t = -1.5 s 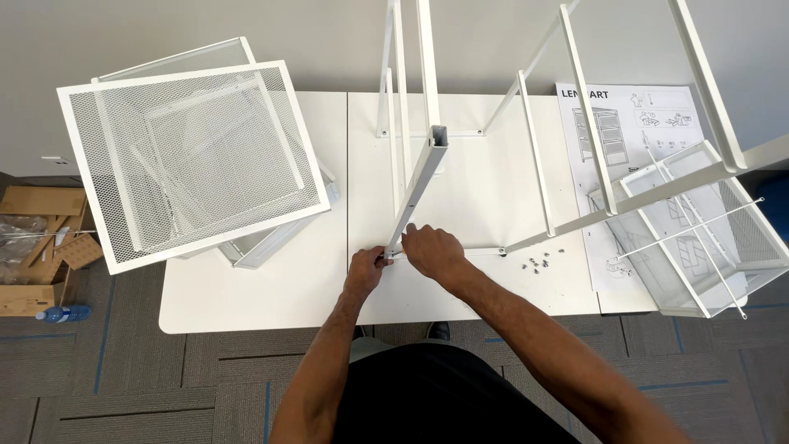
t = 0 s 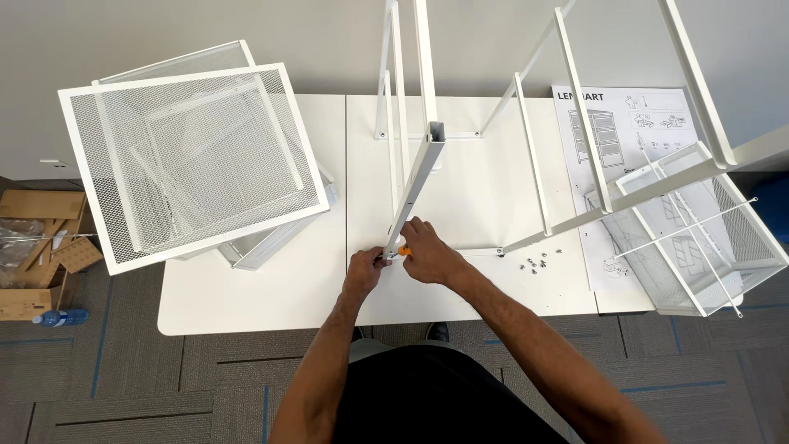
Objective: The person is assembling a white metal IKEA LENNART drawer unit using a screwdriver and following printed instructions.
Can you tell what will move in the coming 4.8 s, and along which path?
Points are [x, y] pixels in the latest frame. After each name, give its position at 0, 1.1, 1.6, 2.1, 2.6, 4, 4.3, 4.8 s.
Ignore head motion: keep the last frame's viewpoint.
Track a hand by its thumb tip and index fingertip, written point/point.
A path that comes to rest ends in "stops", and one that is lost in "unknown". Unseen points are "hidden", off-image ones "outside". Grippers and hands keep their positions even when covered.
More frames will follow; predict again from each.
orange-handled screwdriver: [403, 252] [434, 252] [532, 276] [573, 285] [584, 282] [526, 251] [533, 255] [513, 251]
left hand: [390, 260]/[388, 251] [390, 260]/[384, 252] [394, 280]/[384, 279] [524, 284]/[522, 274] [511, 280]/[504, 274] [461, 256]/[467, 248] stops
right hand: [405, 255]/[400, 239] [440, 257]/[436, 249] [536, 279]/[530, 273] [578, 290]/[572, 283] [600, 283]/[590, 284] [526, 257]/[533, 249] [520, 252]/[537, 250] [517, 258]/[518, 250]

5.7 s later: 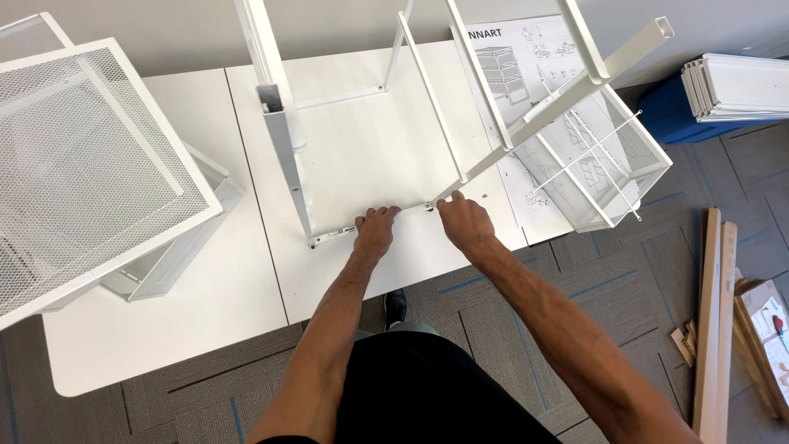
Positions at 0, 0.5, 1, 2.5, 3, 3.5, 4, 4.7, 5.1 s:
right hand: [453, 216]/[449, 209] [439, 199]/[433, 198] [445, 204]/[445, 209] [443, 200]/[436, 200] [437, 204]/[442, 206] [450, 199]/[442, 197] [446, 207]/[450, 212] [449, 200]/[440, 199] [440, 208]/[445, 211]

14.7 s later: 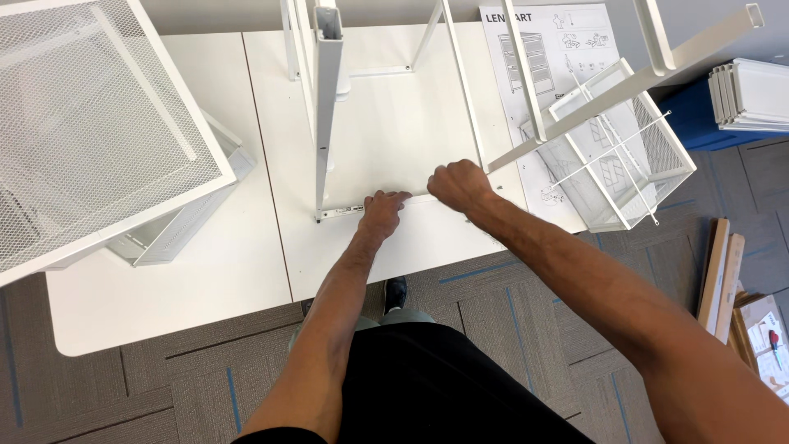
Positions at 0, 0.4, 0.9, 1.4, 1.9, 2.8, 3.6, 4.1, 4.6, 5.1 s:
orange-handled screwdriver: hidden hidden hidden hidden [470, 212] [525, 228] [514, 220] [498, 226] [477, 190] [477, 192]
left hand: [399, 208]/[409, 196] [398, 208]/[408, 196] [398, 208]/[408, 196] [398, 206]/[407, 195] [401, 202]/[407, 183] [481, 221]/[481, 212] [447, 227]/[440, 228] [315, 229]/[291, 213] [323, 208]/[322, 208] [321, 212]/[319, 211]
right hand: [456, 188]/[454, 191] [452, 197]/[446, 187] [450, 195]/[434, 179] [460, 204]/[441, 187] [481, 222]/[472, 206] [528, 236]/[528, 223] [523, 218]/[508, 211] [480, 212]/[474, 227] [461, 183]/[461, 175] [458, 186]/[459, 180]

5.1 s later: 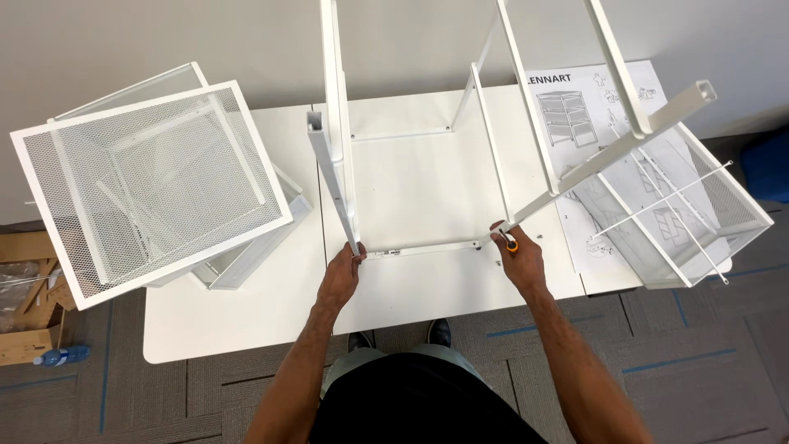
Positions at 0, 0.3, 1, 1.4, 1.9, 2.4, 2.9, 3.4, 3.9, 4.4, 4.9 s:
orange-handled screwdriver: [509, 242] [501, 250] [500, 235] [415, 275] [383, 266] [448, 292] [493, 255] [475, 273] [538, 226] [562, 101] [575, 146]
white metal drawer unit frame: [440, 150] [422, 152] [429, 145] [438, 150] [431, 152] [418, 151] [417, 141] [422, 139] [425, 135] [412, 131] [448, 125]
left hand: [363, 254]/[362, 254] [350, 253]/[352, 250] [358, 253]/[360, 247] [363, 255]/[362, 253] [356, 260]/[354, 262] [347, 253]/[349, 250] [342, 238]/[344, 234] [338, 205]/[339, 198] [425, 265]/[413, 232] [483, 249]/[477, 237] [411, 230]/[399, 220]
right hand: [489, 235]/[491, 230] [481, 245]/[486, 235] [491, 235]/[496, 228] [411, 269]/[406, 252] [394, 260]/[391, 255] [436, 280]/[440, 278] [474, 248]/[477, 237] [457, 271]/[467, 263] [528, 207]/[531, 188] [544, 90]/[542, 78] [552, 136]/[553, 132]

